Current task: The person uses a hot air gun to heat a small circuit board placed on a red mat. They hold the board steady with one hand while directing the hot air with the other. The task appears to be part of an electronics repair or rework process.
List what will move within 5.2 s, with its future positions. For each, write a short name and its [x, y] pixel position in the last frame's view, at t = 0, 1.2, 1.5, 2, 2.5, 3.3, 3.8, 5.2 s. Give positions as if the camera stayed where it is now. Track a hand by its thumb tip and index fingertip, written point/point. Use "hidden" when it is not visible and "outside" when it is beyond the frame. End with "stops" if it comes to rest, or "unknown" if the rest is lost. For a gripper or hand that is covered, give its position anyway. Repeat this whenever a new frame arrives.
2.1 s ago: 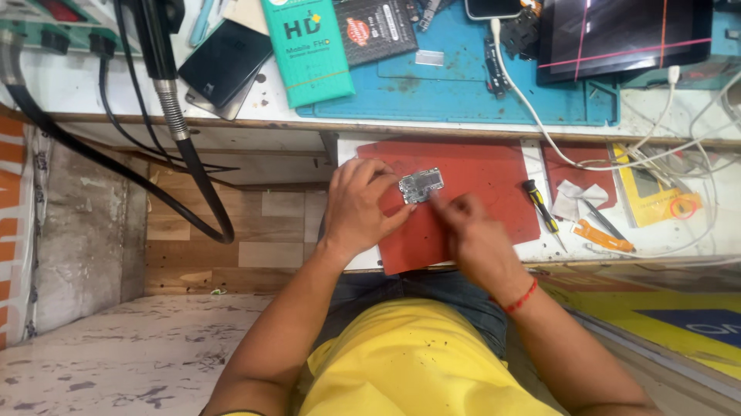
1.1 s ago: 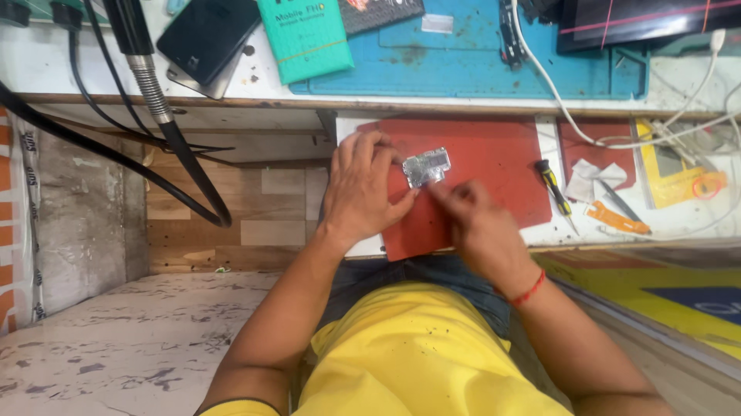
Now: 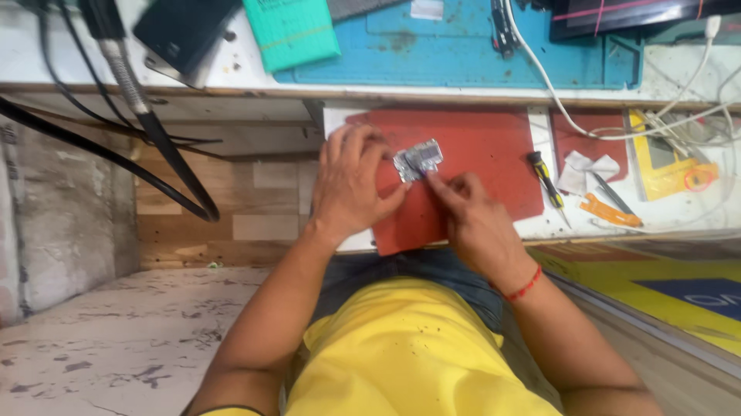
purple and teal toothbrush: [423, 171] [411, 163] [417, 175] [429, 168] [442, 140] [415, 175] [416, 173] [431, 152]
right hand: [456, 209]/[434, 173] [451, 211]/[419, 173] [456, 211]/[426, 175] [459, 207]/[430, 172] [465, 194]/[446, 152] [456, 207]/[422, 171] [443, 203]/[419, 171] [463, 201]/[440, 161]

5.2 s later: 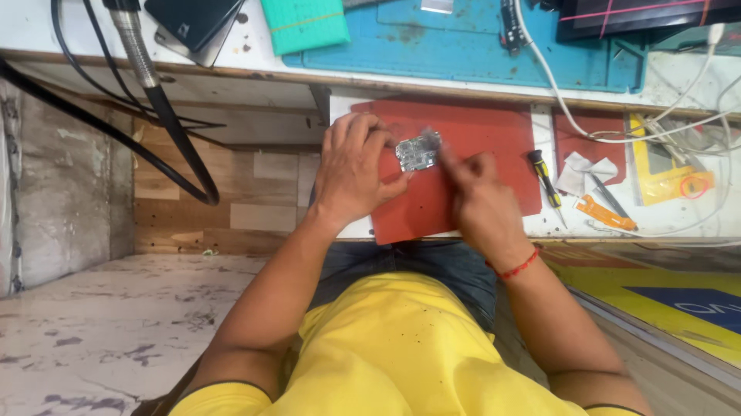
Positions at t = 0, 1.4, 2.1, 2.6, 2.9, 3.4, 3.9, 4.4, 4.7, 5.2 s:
purple and teal toothbrush: [435, 142] [424, 175] [424, 170] [420, 167] [424, 167] [433, 164] [438, 140] [409, 144] [409, 148] [510, 152]
left hand: [407, 176]/[391, 142] [410, 175]/[396, 134] [409, 184]/[394, 147] [408, 180]/[396, 144] [411, 179]/[397, 143] [414, 178]/[399, 142] [413, 180]/[397, 147] [410, 182]/[397, 141] [408, 181]/[400, 138] [305, 110]/[262, 84]
right hand: [463, 193]/[443, 151] [447, 203]/[423, 165] [457, 199]/[424, 157] [451, 197]/[419, 156] [457, 200]/[427, 167] [466, 193]/[434, 161] [467, 183]/[449, 149] [451, 198]/[427, 155] [443, 202]/[420, 161] [511, 169]/[522, 137]

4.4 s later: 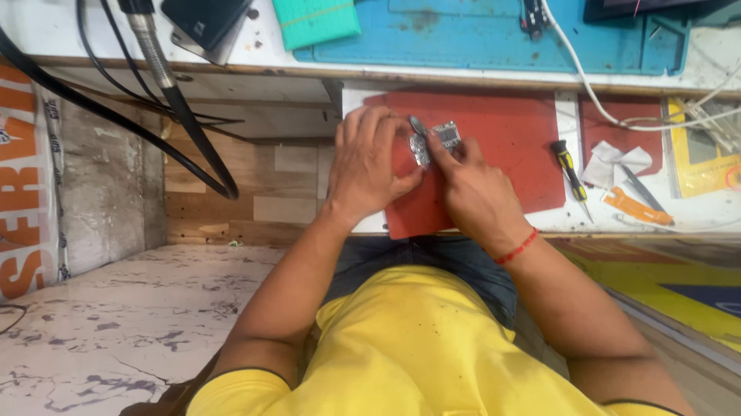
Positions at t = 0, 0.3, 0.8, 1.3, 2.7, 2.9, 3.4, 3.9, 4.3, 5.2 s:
purple and teal toothbrush: [421, 129] [421, 134] [530, 135] [543, 166] [538, 125] stops
black hot air gun handpiece: [137, 6] [137, 6] [137, 6] outside [383, 181] [375, 185] [354, 177] [365, 193] [372, 193] [364, 188]
left hand: [422, 169]/[408, 126] [420, 168]/[410, 123] [312, 96]/[267, 71] outside [396, 161]/[400, 149] [386, 165]/[392, 153] [367, 165]/[373, 149] [372, 178]/[373, 166] [388, 182]/[386, 167] [383, 182]/[383, 167]
right hand: [466, 186]/[440, 141] [457, 190]/[433, 148] [531, 154]/[543, 119] [531, 168]/[574, 127] [465, 158]/[453, 117] [467, 153]/[459, 117] [467, 153]/[457, 121] [469, 155]/[455, 130] [466, 158]/[453, 129] [463, 154]/[454, 129]

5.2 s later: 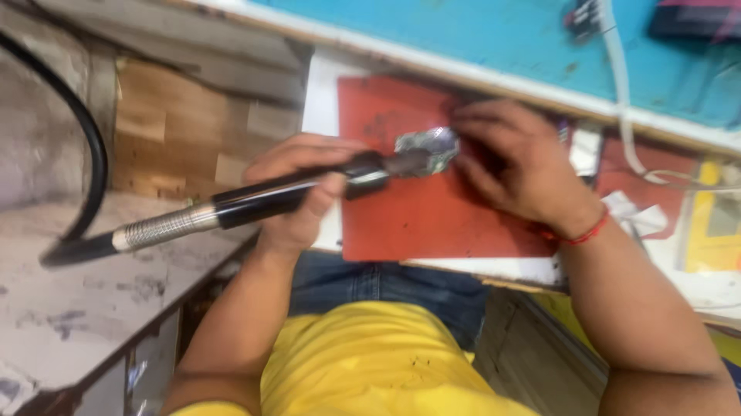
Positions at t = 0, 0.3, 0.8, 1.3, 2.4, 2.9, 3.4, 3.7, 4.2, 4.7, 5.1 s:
small circuit board: [427, 149] [428, 160] [424, 154] [431, 154] [427, 165] [425, 166] [429, 152] [429, 156] [439, 159] stops
black hot air gun handpiece: [310, 190] [306, 182] [323, 200] [312, 197] [328, 195] [309, 187] [317, 199] [321, 206] [298, 179] [310, 197] [310, 187]
left hand: [342, 184]/[348, 163] [340, 176]/[344, 155] [347, 184]/[350, 167] [339, 186]/[343, 170] [361, 189]/[361, 168] [352, 183]/[351, 168] [346, 186]/[348, 167] [356, 196]/[353, 174] [335, 172]/[333, 159] [338, 179]/[340, 169] [346, 177]/[345, 157]
right hand: [461, 163]/[455, 128] [464, 164]/[455, 131] [459, 161]/[452, 127] [462, 163]/[457, 132] [461, 172]/[449, 133] [461, 172]/[450, 138] [462, 168]/[455, 134] [461, 169]/[454, 134] [468, 173]/[456, 134] [461, 179]/[453, 130] [460, 178]/[445, 131]

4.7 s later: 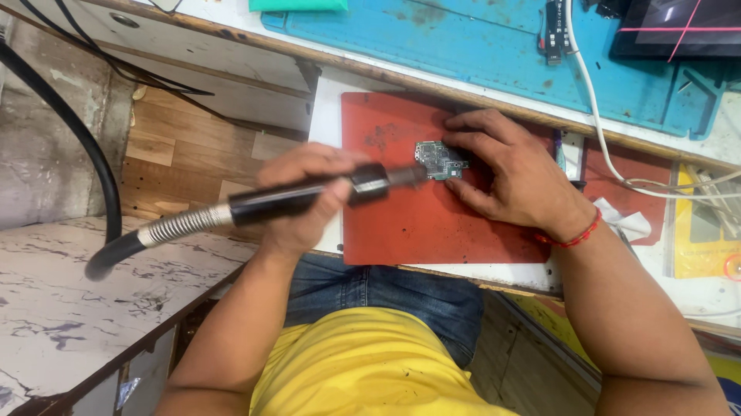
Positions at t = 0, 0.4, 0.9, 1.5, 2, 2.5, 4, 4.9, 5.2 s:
black hot air gun handpiece: [316, 194] [316, 184] [332, 201] [340, 200] [336, 202] [326, 189] [325, 186] [341, 199] [331, 190]
left hand: [343, 177]/[344, 169] [351, 175]/[350, 159] [361, 190]/[361, 174] [377, 201]/[376, 180] [372, 194]/[369, 175] [362, 181]/[358, 165] [357, 181]/[353, 156] [368, 196]/[366, 169] [368, 192]/[363, 164]
right hand: [456, 185]/[448, 139] [455, 184]/[441, 140] [457, 168]/[449, 134] [459, 168]/[450, 135] [459, 167]/[451, 135] [464, 172]/[455, 139] stops

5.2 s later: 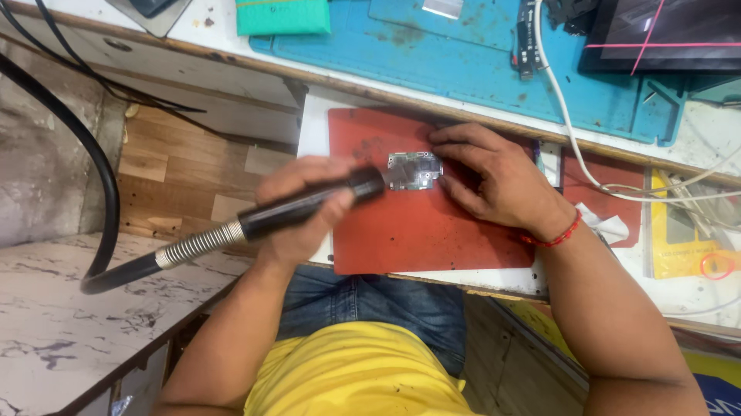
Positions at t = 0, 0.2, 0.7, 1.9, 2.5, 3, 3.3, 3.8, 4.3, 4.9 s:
small circuit board: [415, 170] [415, 169] [415, 168] [432, 164] [428, 166] [422, 161] [423, 163] [425, 166] [432, 164] [432, 164]
left hand: [354, 202]/[348, 175] [353, 200]/[348, 175] [348, 191]/[344, 166] [347, 198]/[346, 182] [342, 186]/[339, 164] [355, 199]/[351, 176] [357, 200]/[351, 174] [347, 190]/[340, 170] [336, 187]/[332, 166] [344, 194]/[339, 175]

